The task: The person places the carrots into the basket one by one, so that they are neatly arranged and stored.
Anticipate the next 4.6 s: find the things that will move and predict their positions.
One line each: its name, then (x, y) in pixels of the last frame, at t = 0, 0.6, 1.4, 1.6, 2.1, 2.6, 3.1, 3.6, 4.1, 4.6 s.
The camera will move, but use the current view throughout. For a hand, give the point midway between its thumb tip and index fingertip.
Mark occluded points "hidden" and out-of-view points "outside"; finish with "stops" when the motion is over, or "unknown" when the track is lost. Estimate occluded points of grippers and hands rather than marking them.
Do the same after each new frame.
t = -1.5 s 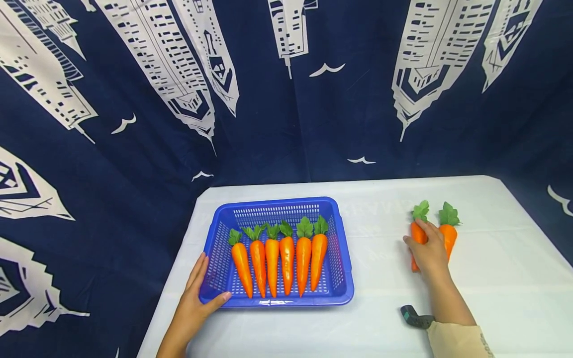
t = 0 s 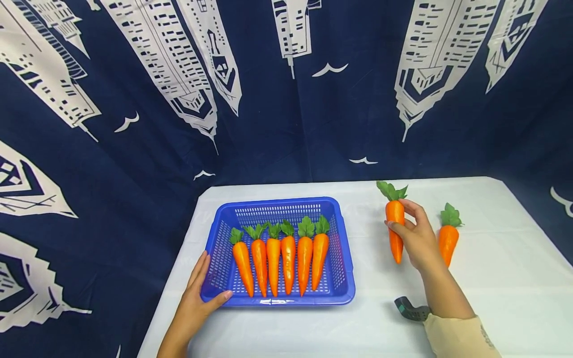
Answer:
orange toy carrot with green leaves: (396, 225) (375, 215) (335, 208) (322, 206) (299, 221) (284, 234) (281, 248) (282, 257) stops
right hand: (400, 209) (379, 196) (339, 190) (324, 190) (296, 204) (285, 220) (282, 235) (281, 244) (281, 237) (292, 213)

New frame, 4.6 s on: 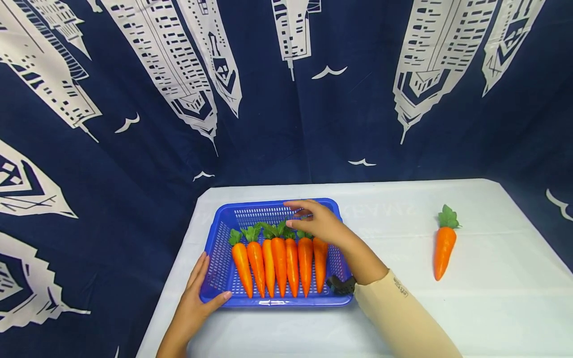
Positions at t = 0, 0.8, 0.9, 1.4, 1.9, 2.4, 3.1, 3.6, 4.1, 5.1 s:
orange toy carrot with green leaves: (443, 248) (443, 248) (443, 248) (443, 248) (443, 248) (443, 250) (443, 250) (438, 242) (428, 234) (370, 219)
right hand: (291, 214) (366, 185) (376, 184) (422, 198) (458, 214) (456, 225) (456, 233) (451, 223) (441, 214) (379, 196)

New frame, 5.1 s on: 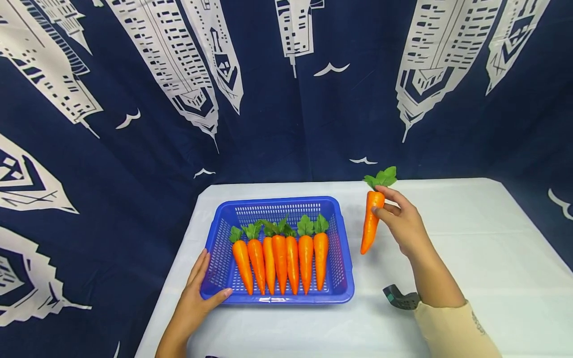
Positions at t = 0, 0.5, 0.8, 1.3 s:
orange toy carrot with green leaves: (372, 217) (338, 212) (319, 216) (303, 221)
right hand: (381, 195) (346, 193) (324, 198) (305, 206)

